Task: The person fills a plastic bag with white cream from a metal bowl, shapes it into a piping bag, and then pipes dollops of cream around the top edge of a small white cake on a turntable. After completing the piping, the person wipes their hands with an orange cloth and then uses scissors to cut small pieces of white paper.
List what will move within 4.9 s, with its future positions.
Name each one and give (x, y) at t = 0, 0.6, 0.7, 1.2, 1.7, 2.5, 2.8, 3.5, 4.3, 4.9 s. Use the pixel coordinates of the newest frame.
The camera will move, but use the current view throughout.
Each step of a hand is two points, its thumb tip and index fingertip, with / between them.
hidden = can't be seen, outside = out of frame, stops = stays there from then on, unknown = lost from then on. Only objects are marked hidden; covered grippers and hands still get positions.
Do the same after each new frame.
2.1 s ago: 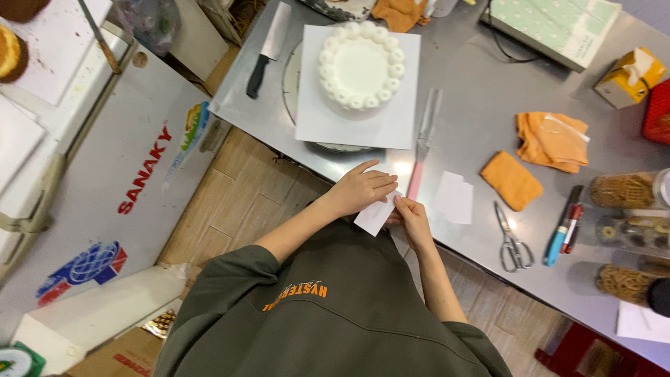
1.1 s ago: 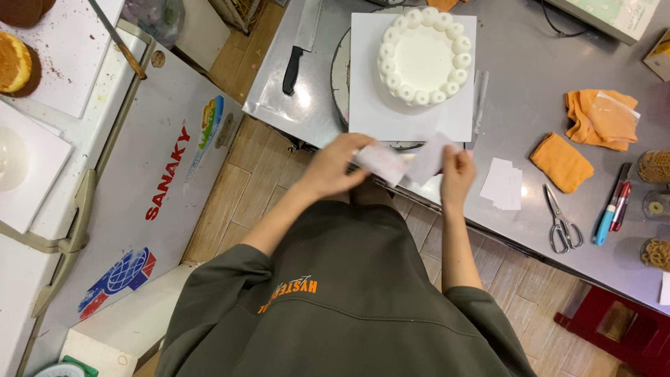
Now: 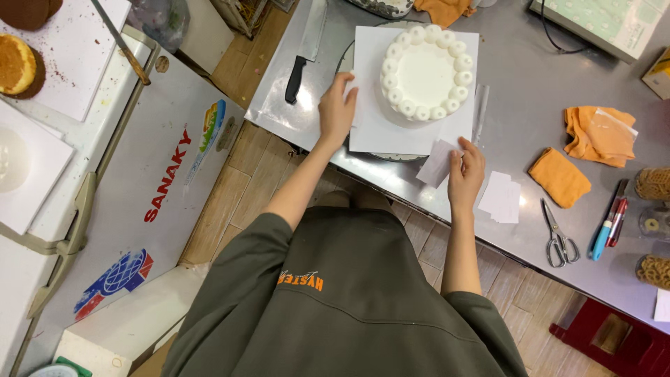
white frosted cake on square board: (425, 75) (430, 69) (431, 67) (440, 78) (440, 78) (440, 78) (440, 78) (440, 78) (434, 76) (440, 72)
round cake turntable: (404, 92) (407, 83) (408, 83) (418, 88) (418, 88) (418, 88) (418, 88) (418, 88) (411, 81) (415, 74)
small stack of white paper slips: (438, 163) (436, 165) (435, 168) (408, 177) (408, 179) (404, 188) (397, 194) (390, 185) (402, 188) (408, 185)
white paper slip: (354, 96) (368, 80) hidden hidden hidden hidden hidden hidden hidden hidden
white paper slip: hidden hidden hidden hidden hidden hidden hidden (368, 149) (369, 95) (376, 89)
left hand: (354, 89)/(347, 71) (363, 97)/(369, 80) (367, 98)/(372, 77) (411, 165)/(417, 144) (410, 169)/(405, 160) (403, 173)/(393, 161) (385, 191)/(383, 188) (366, 144)/(359, 131) (374, 114)/(371, 91) (390, 129)/(383, 102)
right hand: (454, 151)/(455, 159) (449, 154)/(449, 151) (447, 155)/(446, 156) (416, 162)/(419, 170) (419, 159)/(410, 169) (406, 171)/(408, 179) (398, 168)/(400, 171) (400, 172)/(401, 171) (405, 170)/(411, 177) (412, 168)/(417, 176)

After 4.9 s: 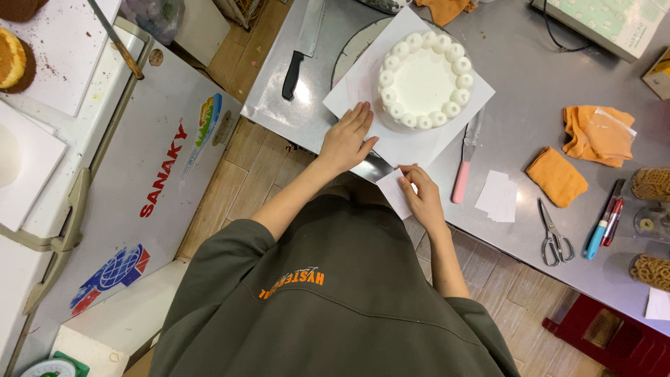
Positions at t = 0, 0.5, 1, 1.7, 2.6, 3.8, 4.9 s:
white frosted cake on square board: (424, 83) (420, 89) (427, 85) (422, 82) (422, 82) (422, 82) (437, 95)
round cake turntable: (400, 86) (399, 94) (404, 90) (401, 84) (401, 84) (401, 84) (420, 91)
small stack of white paper slips: (396, 194) (397, 199) (401, 197) (378, 183) (378, 191) (357, 190) (355, 189)
left hand: (376, 138)/(368, 111) (366, 145)/(360, 110) (366, 124)/(370, 101) (380, 164)/(382, 155) (380, 170)/(374, 166) (344, 107)/(338, 92) (362, 119)/(364, 90)
right hand: (399, 177)/(404, 184) (399, 182)/(403, 190) (405, 182)/(411, 192) (389, 163)/(385, 171) (390, 161)/(375, 168) (357, 165)/(358, 171) (354, 164)/(359, 174)

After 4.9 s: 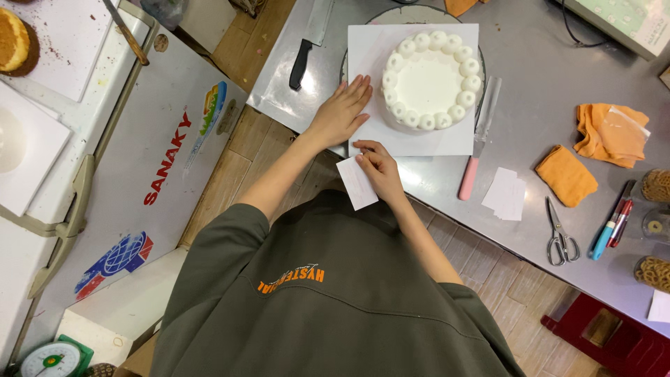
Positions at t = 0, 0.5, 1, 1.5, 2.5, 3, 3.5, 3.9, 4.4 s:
white frosted cake on square board: (429, 83) (450, 93) (450, 93) (450, 93) (450, 93) (450, 93) (450, 93) (450, 93) (432, 68)
round cake turntable: (412, 79) (436, 87) (436, 87) (436, 87) (436, 87) (436, 87) (436, 87) (436, 87) (424, 65)
small stack of white paper slips: (357, 182) (356, 162) (356, 149) (346, 168) (429, 167) (415, 174) stops
white paper slip: hidden hidden hidden hidden (333, 131) (350, 88) (356, 90) (357, 93) (345, 99)
left hand: (367, 113)/(370, 84) (367, 158)/(367, 137) (359, 136)/(352, 134) (359, 144)/(356, 136) (308, 131)/(300, 126) (353, 112)/(354, 95) (367, 113)/(360, 91) (369, 108)/(366, 86) (372, 146)/(368, 105)
right hand: (357, 157)/(362, 167) (370, 142)/(358, 152) (366, 140)/(354, 144) (368, 150)/(353, 153) (441, 158)/(438, 159) (427, 160)/(426, 155) stops

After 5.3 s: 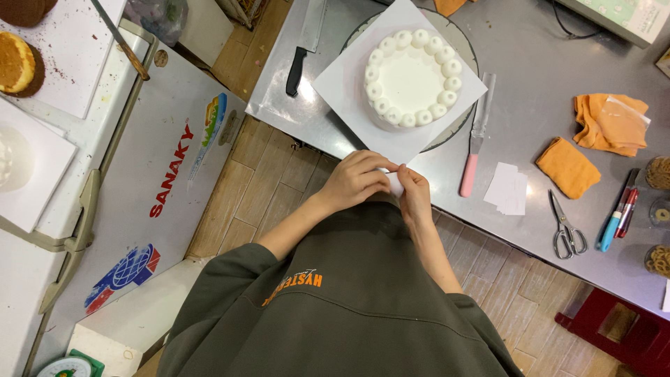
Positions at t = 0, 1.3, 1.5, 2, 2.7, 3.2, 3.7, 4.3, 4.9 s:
white frosted cake on square board: (411, 81) (411, 81) (411, 81) (421, 75) (410, 66) (398, 49) (390, 51) (390, 51) (405, 66)
round cake turntable: (408, 80) (408, 80) (408, 80) (423, 83) (409, 67) (386, 49) (383, 53) (383, 53) (397, 65)
small stack of white paper slips: (394, 182) (393, 179) (391, 179) (390, 182) (409, 168) (444, 100) (438, 90) (440, 85) (449, 110)
left hand: (387, 185)/(384, 180) (350, 102)/(343, 80) (352, 111)/(345, 83) (358, 115)/(332, 65) (369, 141)/(356, 99) (358, 163)/(370, 132) (359, 165)/(370, 136) (358, 164)/(370, 138) (349, 161)/(365, 144)
right hand: (404, 164)/(388, 166) (408, 149)/(401, 163) (403, 149)/(397, 163) (399, 151)/(397, 166) (430, 141)/(422, 152) (474, 75)/(484, 72) (448, 56)/(477, 48) (441, 80)/(487, 47) (416, 134)/(438, 111)

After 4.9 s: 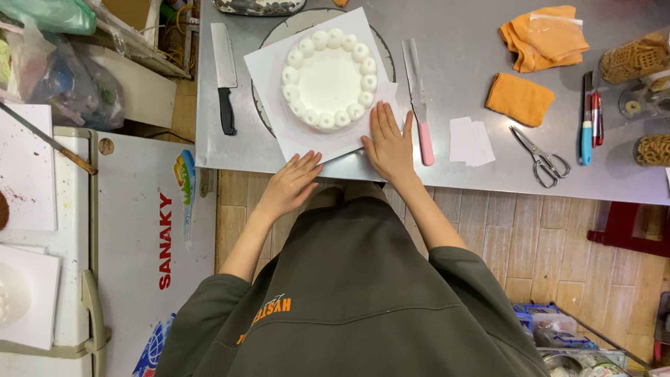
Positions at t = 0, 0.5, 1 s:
right hand: (364, 136)/(375, 108) (366, 126)/(370, 96) (383, 126)/(392, 102)

